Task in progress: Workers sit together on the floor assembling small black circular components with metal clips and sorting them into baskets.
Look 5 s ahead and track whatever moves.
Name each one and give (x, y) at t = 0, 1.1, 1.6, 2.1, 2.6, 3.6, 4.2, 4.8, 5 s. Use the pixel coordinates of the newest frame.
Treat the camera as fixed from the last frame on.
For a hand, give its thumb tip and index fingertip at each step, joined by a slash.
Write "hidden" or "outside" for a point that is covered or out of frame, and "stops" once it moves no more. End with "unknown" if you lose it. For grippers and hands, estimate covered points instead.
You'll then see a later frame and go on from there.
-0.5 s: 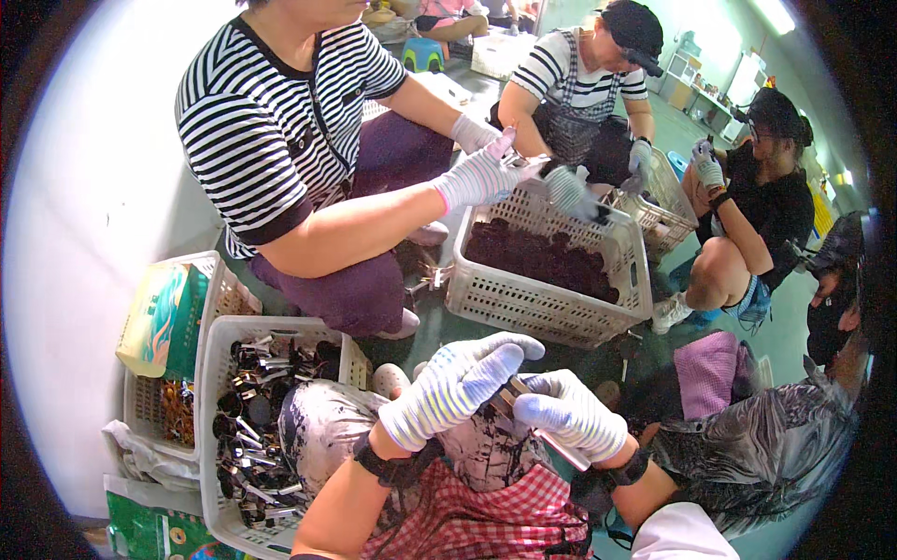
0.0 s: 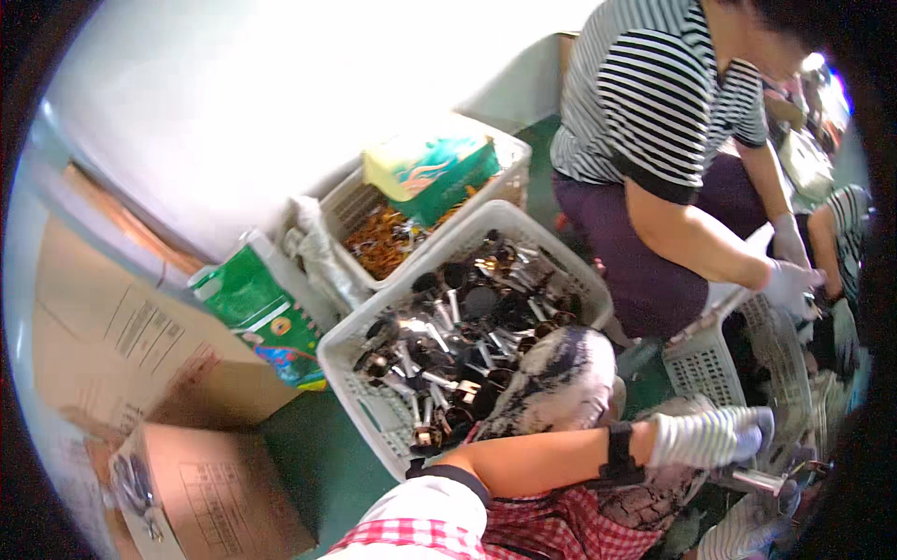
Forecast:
black round disc: hidden (365, 369) (396, 344) (725, 293) (736, 298) (738, 314) (726, 391) (740, 381) (751, 365)
metal clip with silver handle: hidden hidden hidden (676, 485) (639, 385) (679, 355) (742, 425) (728, 430) (740, 441)
left hand: (754, 446)/(760, 450) (372, 361)/(379, 365) (377, 311)/(406, 321) (730, 226)/(748, 275) (735, 234)/(757, 283) (744, 269)/(750, 303) (756, 378)/(745, 391) (769, 353)/(757, 383) (773, 307)/(771, 372)
right hand: (764, 474)/(772, 444) (765, 433)/(755, 386) (771, 460)/(762, 440) (668, 479)/(664, 479) (639, 386)/(646, 380) (685, 368)/(682, 359) (739, 460)/(749, 462) (701, 466)/(716, 448) (727, 472)/(739, 454)

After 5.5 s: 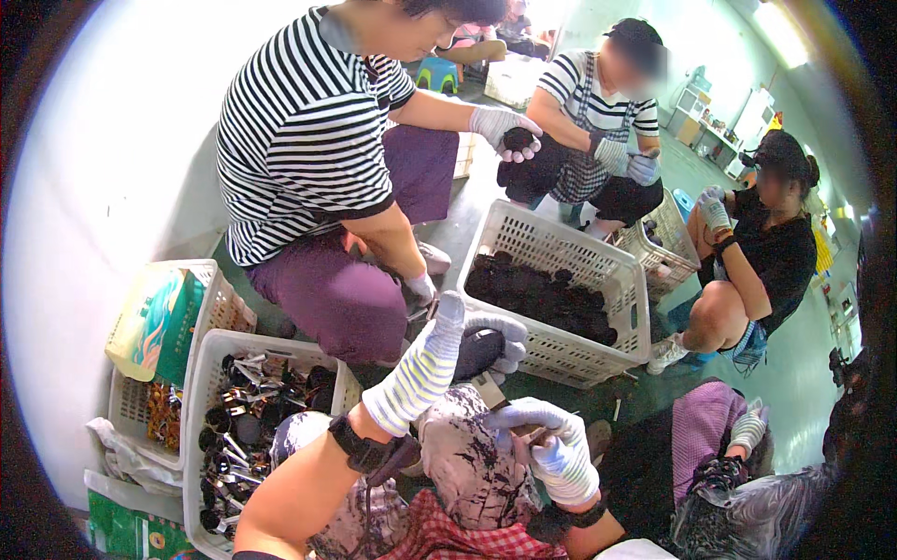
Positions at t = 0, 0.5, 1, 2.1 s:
black round disc: (476, 351) (488, 361) (508, 375) hidden
metal clip with silver handle: (502, 406) (518, 429) (516, 431) hidden
left hand: (444, 286)/(517, 334) (454, 332)/(515, 352) (504, 367)/(521, 346) (249, 418)/(252, 424)
right hand: (541, 442)/(502, 421) (510, 398)/(492, 419) (511, 400)/(489, 408) (547, 390)/(527, 380)

